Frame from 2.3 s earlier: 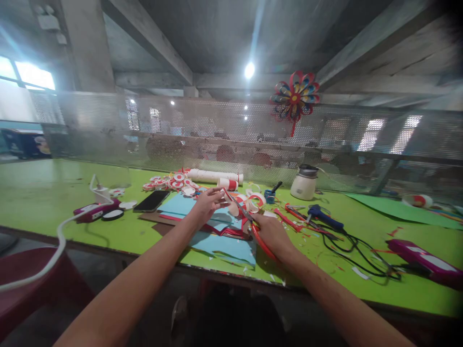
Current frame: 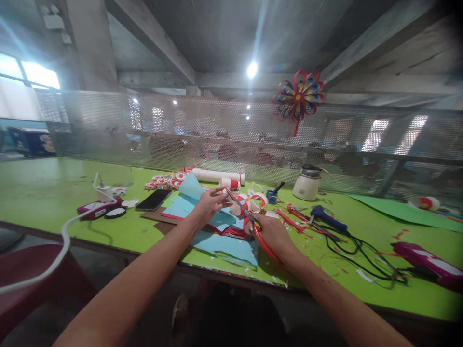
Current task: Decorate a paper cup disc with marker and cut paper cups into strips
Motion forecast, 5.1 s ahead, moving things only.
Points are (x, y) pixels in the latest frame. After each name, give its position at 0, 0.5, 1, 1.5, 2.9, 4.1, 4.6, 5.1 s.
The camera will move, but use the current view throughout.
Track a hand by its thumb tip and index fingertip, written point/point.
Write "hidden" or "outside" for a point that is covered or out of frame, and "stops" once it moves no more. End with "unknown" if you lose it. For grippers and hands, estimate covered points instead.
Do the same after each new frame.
right hand: (253, 225)/(250, 220) (253, 225)/(250, 221) (256, 225)/(252, 224) (254, 226)/(252, 222) (256, 226)/(249, 218) (256, 226)/(251, 222) (257, 225)/(252, 223) (263, 222)/(257, 211)

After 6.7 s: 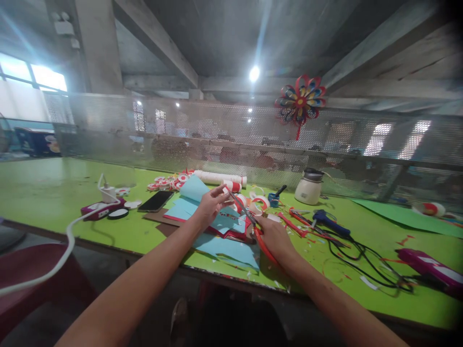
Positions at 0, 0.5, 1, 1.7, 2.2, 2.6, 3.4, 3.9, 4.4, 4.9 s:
right hand: (255, 229)/(251, 220) (256, 228)/(252, 217) (255, 229)/(253, 219) (257, 229)/(252, 221) (258, 227)/(255, 218) (264, 222)/(259, 213) (261, 224)/(256, 213) (261, 224)/(256, 212) (253, 226)/(254, 218) (255, 225)/(257, 219)

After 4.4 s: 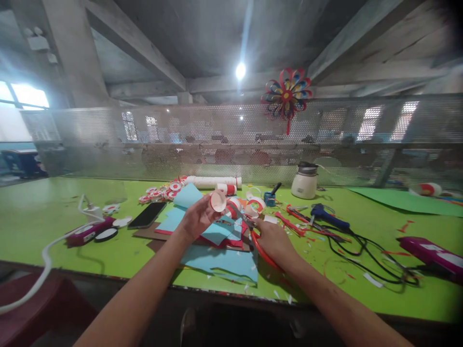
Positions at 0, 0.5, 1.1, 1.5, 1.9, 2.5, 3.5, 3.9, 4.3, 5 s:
red-handled scissors: (255, 234) (256, 229) (253, 246) (251, 243) (264, 236) (276, 245) stops
round paper cup base disc: (218, 200) (219, 203) (211, 204) (209, 200) (201, 197) (218, 213) (221, 219) (223, 222) stops
left hand: (214, 197)/(223, 194) (216, 197)/(226, 198) (208, 195)/(220, 199) (204, 190)/(211, 196) (198, 189)/(201, 194) (218, 205)/(224, 206) (226, 215)/(229, 216) (228, 221)/(231, 215) (228, 227)/(230, 217) (229, 219)/(231, 218)
right hand: (249, 232)/(249, 223) (251, 230)/(253, 223) (246, 243)/(248, 234) (241, 242)/(245, 234) (259, 239)/(255, 228) (277, 243)/(269, 233) (272, 203)/(271, 210) (264, 207)/(265, 216) (264, 207)/(264, 217) (272, 207)/(269, 207)

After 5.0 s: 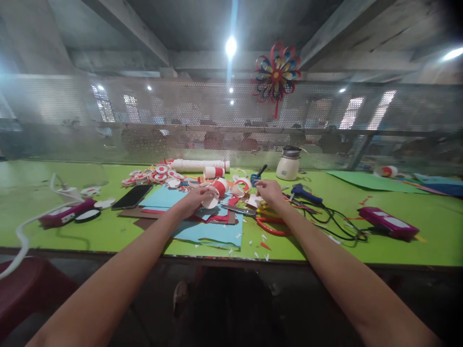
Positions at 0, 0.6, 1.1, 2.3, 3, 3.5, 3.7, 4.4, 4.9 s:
red paper cup wall piece: hidden hidden hidden (238, 193) (233, 193) (234, 193) (242, 192) (253, 201) (253, 201)
left hand: (216, 196)/(219, 196) (206, 190)/(209, 189) (204, 187)/(207, 187) (241, 192)/(237, 195) (229, 194)/(231, 187) (226, 188)/(228, 185) (209, 175)/(209, 183) (205, 174)/(206, 180) (208, 182)/(207, 180)
right hand: (257, 187)/(254, 186) (250, 205)/(253, 206) (256, 207)/(249, 204) (243, 187)/(241, 189) (238, 198)/(241, 199) (240, 192)/(242, 191) (246, 188)/(246, 183) (260, 184)/(262, 182) (252, 187)/(255, 186)

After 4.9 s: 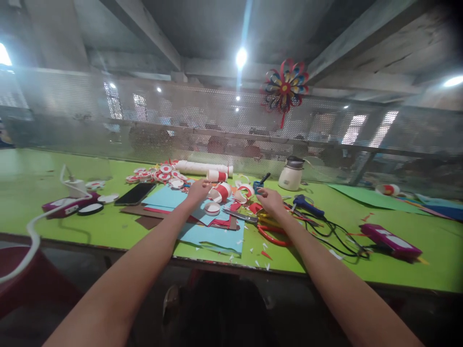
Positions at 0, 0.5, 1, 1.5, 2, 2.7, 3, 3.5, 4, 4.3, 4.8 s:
partly cut red and white paper cup: (221, 194) (226, 194) (229, 197) (232, 193) (235, 188) (233, 185) (230, 187) (229, 189) (230, 191) (228, 193) (223, 187)
left hand: (211, 185)/(210, 183) (214, 195)/(214, 191) (223, 193)/(221, 190) (222, 190)/(221, 191) (222, 193)/(228, 186) (223, 178)/(225, 182) (227, 189)/(226, 180) (226, 185)/(226, 184) (229, 188)/(227, 186) (233, 195)/(233, 185) (231, 196)/(226, 180)
right hand: (255, 193)/(257, 193) (253, 196)/(250, 194) (243, 200)/(240, 199) (239, 198)/(238, 193) (241, 198)/(240, 198) (240, 197)/(239, 196) (237, 199)/(236, 199) (238, 198)/(236, 202) (239, 198)/(239, 202) (237, 200)/(238, 204) (240, 196)/(239, 193)

